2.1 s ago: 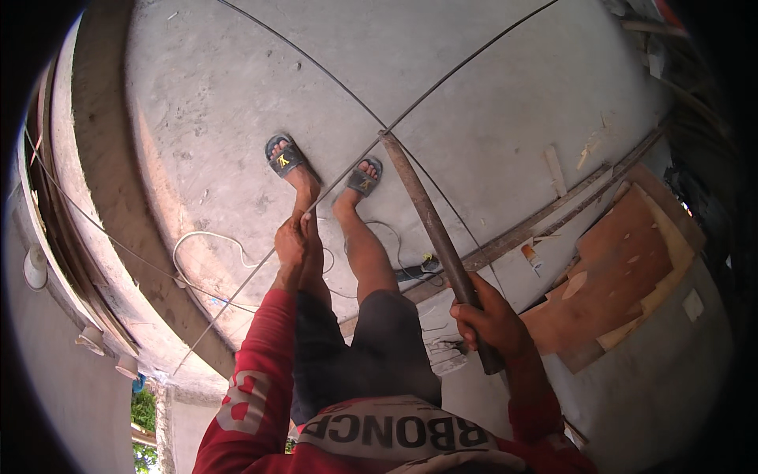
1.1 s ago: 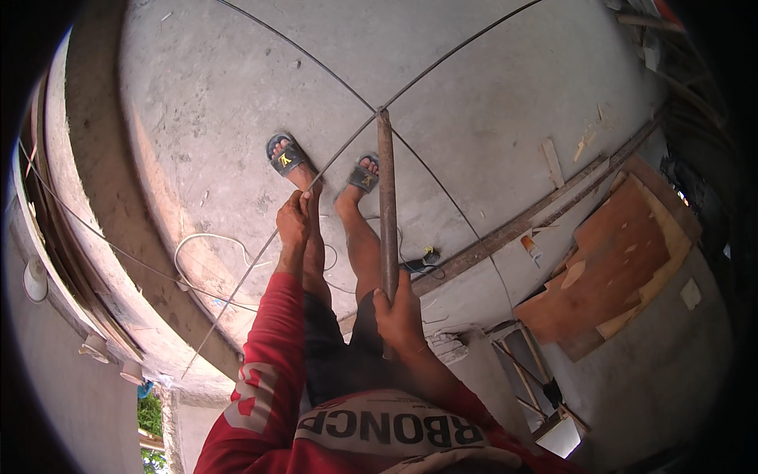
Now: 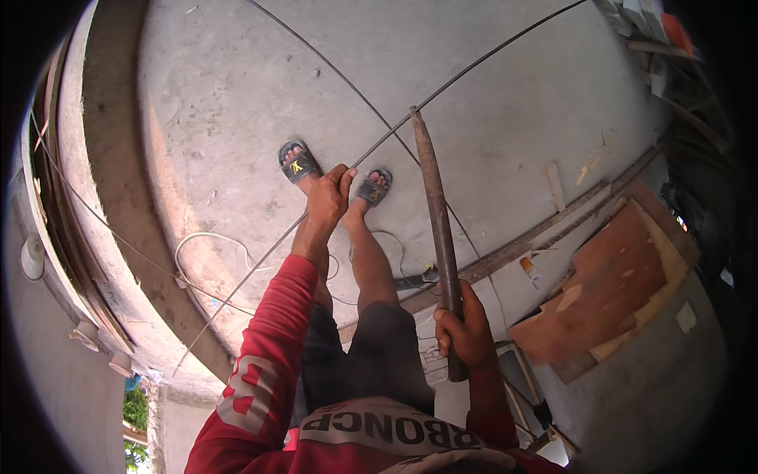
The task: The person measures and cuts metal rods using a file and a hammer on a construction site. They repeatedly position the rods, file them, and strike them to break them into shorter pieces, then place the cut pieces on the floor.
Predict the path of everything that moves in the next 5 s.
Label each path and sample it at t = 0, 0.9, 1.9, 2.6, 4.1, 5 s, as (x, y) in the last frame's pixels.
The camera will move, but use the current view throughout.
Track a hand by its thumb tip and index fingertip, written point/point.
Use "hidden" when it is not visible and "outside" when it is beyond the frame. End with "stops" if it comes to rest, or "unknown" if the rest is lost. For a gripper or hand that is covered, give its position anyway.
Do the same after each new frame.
long thin steel rod: (377, 145) (357, 137) (361, 129) (380, 134) (359, 180) (365, 131)
rusty tapered metal bar tool: (442, 237) (399, 222) (405, 223) (431, 224) (492, 187) (445, 211)
left hand: (354, 170)/(347, 181) (330, 166)/(325, 175) (351, 142)/(344, 157) (355, 163)/(347, 172) (302, 233)/(303, 234) (322, 172)/(323, 174)
right hand: (436, 314)/(440, 296) (392, 301)/(403, 284) (408, 306)/(413, 285) (421, 295)/(427, 271) (496, 214)/(488, 202) (453, 235)/(442, 226)

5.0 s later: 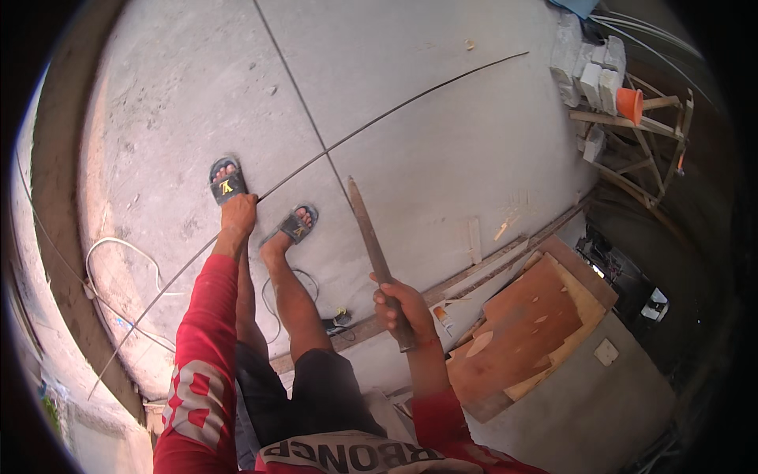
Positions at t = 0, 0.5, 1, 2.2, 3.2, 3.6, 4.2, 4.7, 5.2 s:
long thin steel rod: (302, 167) (272, 189) (272, 206) (281, 191) (285, 191) (275, 183) (281, 171) (283, 162) (276, 164)
rusty tapered metal bar tool: (379, 261) (383, 257) (376, 247) (375, 209) (403, 224) (367, 230) (353, 217) (329, 216) (336, 223)
left hand: (251, 203)/(251, 205) (217, 241)/(213, 241) (216, 256)/(210, 258) (230, 237)/(228, 240) (235, 237)/(230, 239) (234, 219)/(229, 223) (240, 211)/(236, 213) (236, 206)/(230, 212) (222, 214)/(217, 218)
right hand: (386, 286)/(374, 276) (394, 284)/(380, 274) (388, 279)/(376, 267) (370, 228)/(371, 230) (408, 248)/(401, 242) (373, 266)/(368, 260) (353, 245)/(354, 245) (319, 245)/(322, 243) (333, 262)/(335, 260)

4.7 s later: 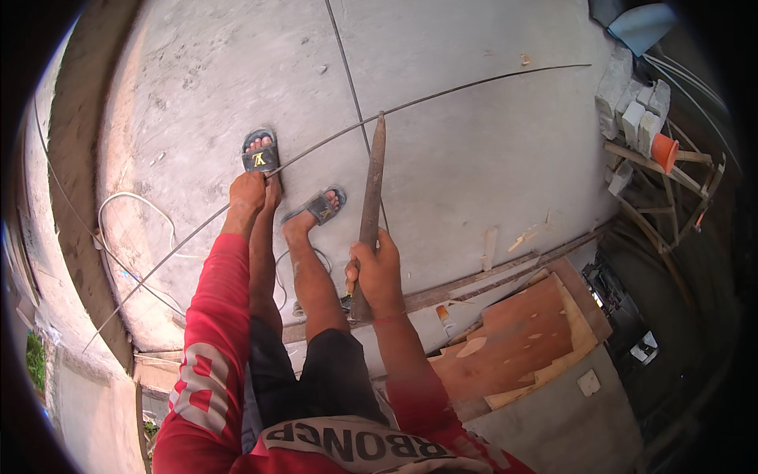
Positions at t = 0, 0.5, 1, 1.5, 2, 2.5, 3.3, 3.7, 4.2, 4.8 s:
long thin steel rod: (322, 143) (315, 144) (305, 152) (303, 149) (302, 146) (306, 140) (308, 139) (307, 138) (308, 135) (310, 131)
rusty tapered metal bar tool: (370, 216) (377, 225) (454, 180) (435, 185) (436, 175) (417, 169) (459, 157) (477, 136) (480, 130) (464, 127)
left hand: (267, 180)/(259, 184) (251, 187)/(245, 189) (228, 208)/(222, 210) (227, 203)/(222, 205) stops
right hand: (355, 243)/(358, 241) (367, 262)/(369, 260) (449, 196)/(448, 198) (435, 205)/(432, 206) (437, 190)/(434, 191) (410, 181)/(409, 183) (463, 173)/(459, 172) (485, 149)/(484, 152) (481, 136)/(482, 142) (465, 134)/(463, 139)

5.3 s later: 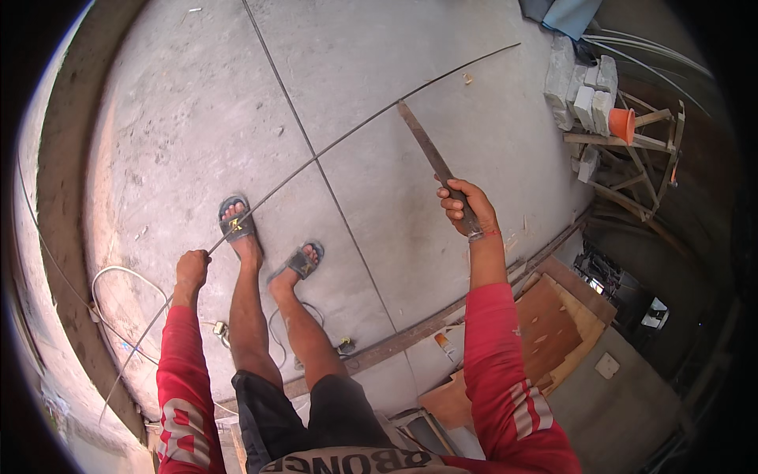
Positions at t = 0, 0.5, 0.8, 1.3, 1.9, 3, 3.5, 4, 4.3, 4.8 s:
long thin steel rod: (275, 191) (279, 194) (272, 212) (211, 247) (212, 255) (203, 237) (171, 284) (171, 309) stops
rusty tapered metal bar tool: (441, 168) (406, 229) (387, 257) (398, 259) (403, 262) (384, 302) (281, 374) (182, 405) (173, 398) (169, 398)
left hand: (210, 260)/(205, 263) (212, 264)/(207, 268) (227, 262)/(222, 266) (236, 223)/(236, 220) (227, 248)/(226, 248) (193, 367)/(181, 364) (145, 339)/(136, 324) (154, 334)/(153, 333) stops
right hand: (450, 181)/(446, 183) (408, 242)/(408, 246) (391, 271)/(389, 273) (407, 266)/(408, 271) (410, 269)/(411, 273) (390, 321)/(391, 319) (303, 409)/(301, 393) (194, 432)/(198, 426) (183, 421)/(186, 415) (177, 419)/(179, 411)

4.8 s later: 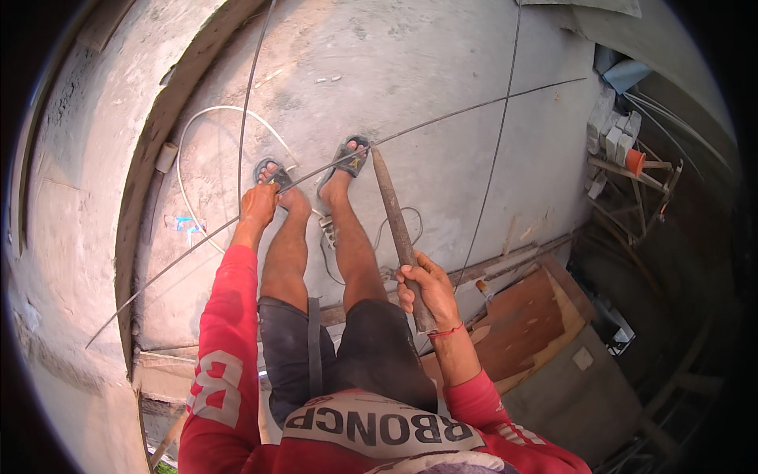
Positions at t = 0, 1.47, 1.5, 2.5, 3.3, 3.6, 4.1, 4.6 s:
long thin steel rod: (324, 168) (319, 175) (320, 175) (328, 159) (324, 155) (330, 154) (322, 153) (373, 127)
rusty tapered metal bar tool: (400, 237) (391, 239) (388, 239) (356, 224) (386, 217) (410, 218) (438, 231) (465, 247)
left hand: (278, 197)/(274, 194) (277, 201)/(276, 198) (278, 201)/(276, 197) (276, 192)/(271, 191) (275, 184)/(269, 184) (274, 184)/(268, 181) (255, 197)/(246, 192) (311, 164)/(303, 152)
right hand: (406, 267)/(401, 260) (387, 264)/(388, 262) (384, 264)/(386, 262) (341, 247)/(347, 231) (376, 237)/(377, 237) (411, 241)/(410, 242) (433, 252)/(432, 253) (464, 278)/(456, 265)

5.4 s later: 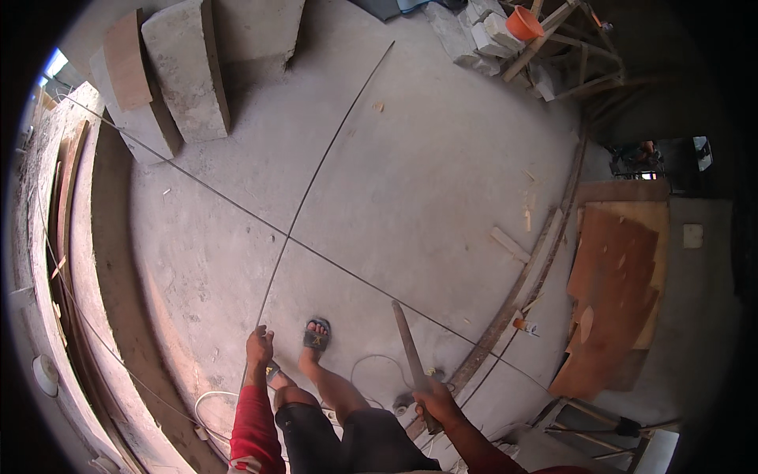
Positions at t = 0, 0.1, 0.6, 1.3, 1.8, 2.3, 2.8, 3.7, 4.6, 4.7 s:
long thin steel rod: (275, 273) (273, 275) (291, 228) (332, 138) (344, 128) (353, 123) (357, 120) (359, 118) (371, 86) (370, 86)
rusty tapered metal bar tool: (416, 367) (429, 357) (457, 314) (469, 186) (464, 146) (447, 98) (440, 49) (438, 24) stops
left hand: (271, 332)/(264, 326) (269, 332)/(264, 328) (265, 256)/(266, 260) (331, 136)/(325, 134) (348, 132)/(343, 135) (351, 128)/(349, 130) (353, 126)/(353, 129) (355, 125)/(350, 127) (372, 86)/(369, 91) (370, 86)/(367, 91)
right hand: (414, 393)/(414, 383) (429, 380)/(430, 377) (456, 336)/(457, 332) (482, 198)/(481, 202) (477, 154)/(475, 159) (463, 105)/(461, 110) (450, 52)/(445, 58) (449, 25)/(444, 32) stops

